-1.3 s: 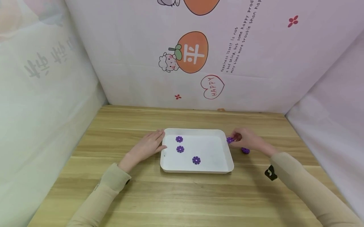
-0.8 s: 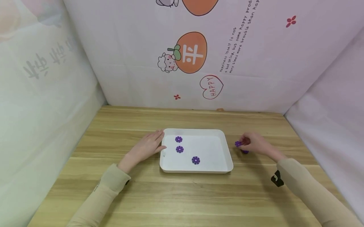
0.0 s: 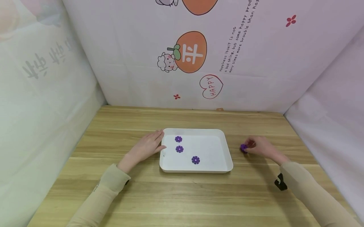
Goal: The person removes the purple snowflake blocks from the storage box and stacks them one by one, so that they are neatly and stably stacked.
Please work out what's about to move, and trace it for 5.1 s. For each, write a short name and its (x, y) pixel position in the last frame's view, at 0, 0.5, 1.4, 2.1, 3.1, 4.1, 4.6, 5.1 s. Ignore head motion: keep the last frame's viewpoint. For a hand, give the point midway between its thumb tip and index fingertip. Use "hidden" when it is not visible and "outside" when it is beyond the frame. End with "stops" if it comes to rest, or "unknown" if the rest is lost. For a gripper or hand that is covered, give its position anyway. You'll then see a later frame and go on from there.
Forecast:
right hand: (248, 148) (249, 149) (250, 148) (242, 141) (222, 144) (206, 155) (202, 159) (201, 160)

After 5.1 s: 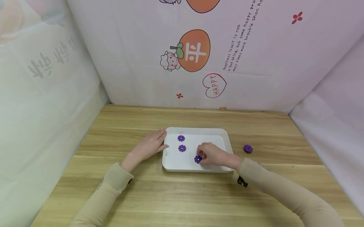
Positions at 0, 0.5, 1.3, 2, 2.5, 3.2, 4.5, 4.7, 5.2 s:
purple snowflake block: (198, 159) (198, 159) (201, 156) (218, 145) (233, 144) (244, 142) (249, 147) stops
right hand: (203, 159) (203, 160) (206, 157) (223, 148) (237, 147) (248, 145) (254, 148) stops

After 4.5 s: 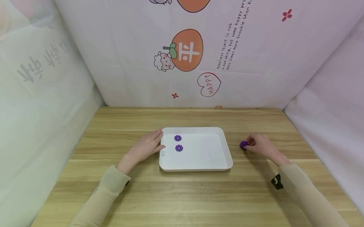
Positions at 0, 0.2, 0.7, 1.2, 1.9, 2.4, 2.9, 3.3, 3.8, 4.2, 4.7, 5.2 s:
right hand: (249, 145) (249, 145) (249, 145) (245, 141) (227, 135) (216, 133) (206, 133) (199, 133) (191, 135) (186, 137) (182, 139) (181, 139)

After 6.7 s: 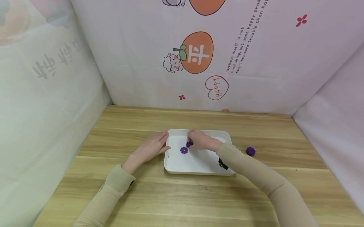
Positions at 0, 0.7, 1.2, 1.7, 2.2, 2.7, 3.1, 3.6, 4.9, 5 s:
purple snowflake block: (189, 144) (194, 143) (204, 144) (214, 143) (224, 140) (235, 142) (240, 144) (247, 146) (251, 150) (251, 150)
right hand: (193, 145) (198, 145) (207, 146) (218, 145) (228, 143) (239, 143) (244, 145) (250, 148) (256, 151) (256, 151)

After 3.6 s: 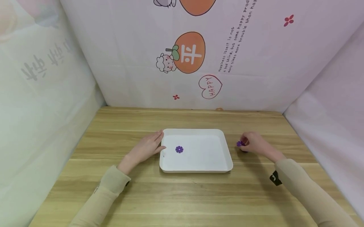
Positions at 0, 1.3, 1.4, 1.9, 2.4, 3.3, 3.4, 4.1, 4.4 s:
right hand: (244, 145) (249, 148) (249, 149) (248, 146) (242, 141) (224, 138) (222, 138) (204, 141) (198, 142)

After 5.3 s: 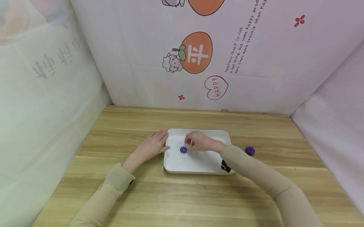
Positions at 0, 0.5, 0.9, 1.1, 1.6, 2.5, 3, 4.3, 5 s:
purple snowflake block: (184, 150) (183, 149) (183, 150) (183, 149) (183, 149) (183, 149) (185, 149) (208, 146) (223, 142)
right hand: (190, 147) (186, 150) (186, 150) (186, 150) (187, 150) (187, 151) (189, 150) (213, 148) (228, 145)

